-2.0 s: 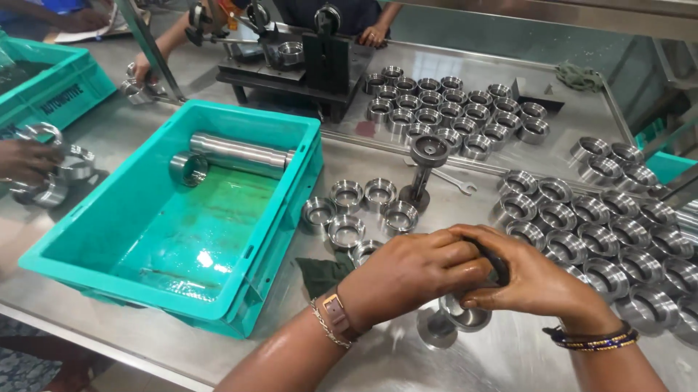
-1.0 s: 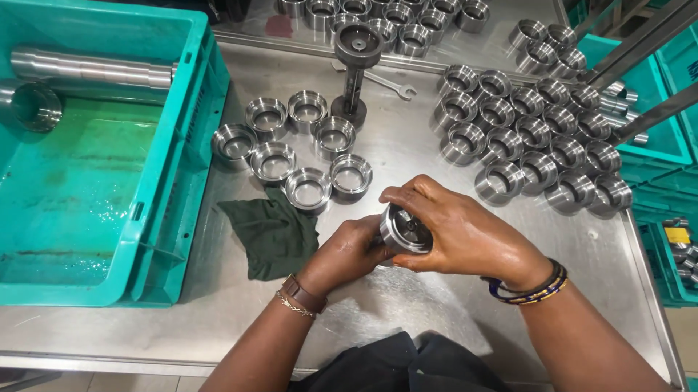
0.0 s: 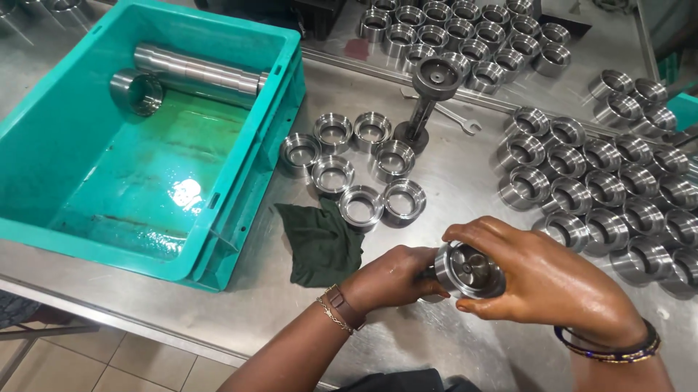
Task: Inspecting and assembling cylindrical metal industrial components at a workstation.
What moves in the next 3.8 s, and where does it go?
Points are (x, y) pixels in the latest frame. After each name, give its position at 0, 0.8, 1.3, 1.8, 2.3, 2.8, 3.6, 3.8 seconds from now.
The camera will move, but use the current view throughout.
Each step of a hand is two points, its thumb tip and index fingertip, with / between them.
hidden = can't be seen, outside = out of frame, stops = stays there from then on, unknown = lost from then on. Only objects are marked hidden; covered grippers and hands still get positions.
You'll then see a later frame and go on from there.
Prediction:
steel plug gauge with round head: (449, 279) (456, 279) (456, 279) (456, 279) (456, 279) (456, 279) (456, 279) (449, 244)
machined steel ring: (469, 270) (503, 199) (504, 180) (456, 192) (454, 209) stops
machined steel ring: (136, 93) (136, 93) (149, 84) (161, 76) (172, 67) (367, 126) (506, 258) (486, 248)
left hand: (444, 297)/(447, 265) (207, 100)/(219, 95) (136, 95)/(129, 76) (118, 88)/(108, 85) (170, 79)/(156, 63) (351, 146)/(350, 114) (436, 258)/(452, 202) (431, 247)/(444, 224)
right hand: (466, 309)/(447, 235) (476, 196)/(483, 159) (437, 189)/(461, 164) (429, 198)/(457, 187) (428, 201)/(438, 168) (508, 195)/(488, 170) (472, 281)/(473, 207) (465, 259)/(463, 213)

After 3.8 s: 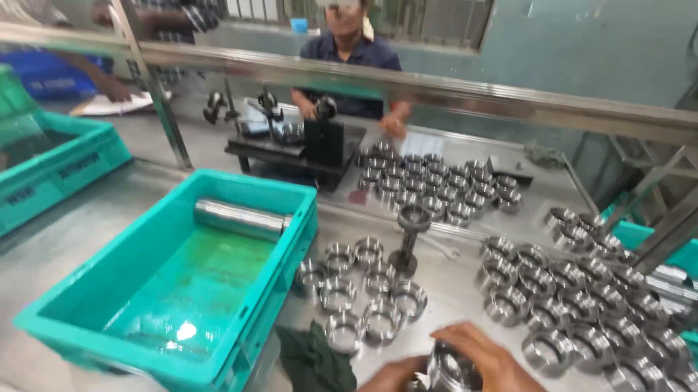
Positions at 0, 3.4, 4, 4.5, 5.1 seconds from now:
steel plug gauge with round head: (434, 379) (431, 391) stops
machined steel ring: (453, 367) (442, 368) (402, 343) stops
machined steel ring: hidden hidden hidden (266, 251) (253, 238)
left hand: (419, 384)/(427, 358) outside (268, 251)/(276, 232) (271, 263)/(276, 241) (246, 213)/(242, 211)
right hand: (442, 384)/(433, 339) (441, 382)/(459, 353) (432, 358)/(438, 318) (470, 362)/(471, 346) (482, 388)/(477, 371)

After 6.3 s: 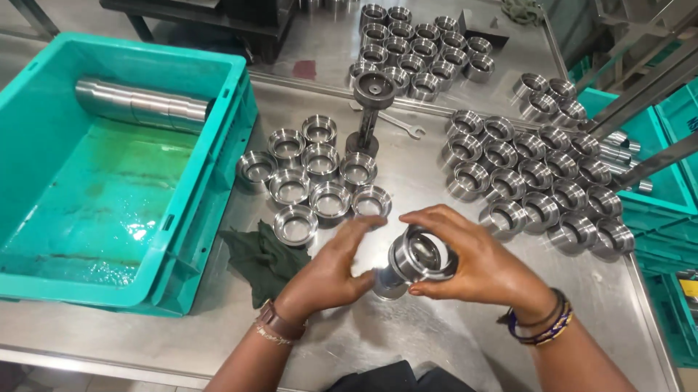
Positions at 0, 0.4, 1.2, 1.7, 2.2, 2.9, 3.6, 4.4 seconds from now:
steel plug gauge with round head: (397, 272) (394, 270) (393, 269) (392, 271) (386, 278) (416, 272) stops
machined steel ring: (423, 253) (407, 256) (406, 254) (404, 256) (409, 265) (403, 191) (341, 254) (341, 254)
machined steel ring: (192, 114) (192, 114) (192, 114) (192, 114) (192, 114) (192, 114) (185, 107) (319, 139)
left hand: (381, 271)/(387, 216) (402, 281)/(402, 257) (402, 287)/(406, 253) (400, 286)/(401, 259) (386, 284)/(391, 261) (187, 120)/(192, 92) (192, 124)/(187, 98) (300, 159)/(297, 110)
right hand: (412, 294)/(402, 217) (399, 296)/(389, 229) (409, 298)/(401, 228) (400, 299)/(391, 231) (404, 285)/(393, 223) (389, 192)/(413, 174) (361, 223)/(372, 186) (421, 225)/(423, 166)

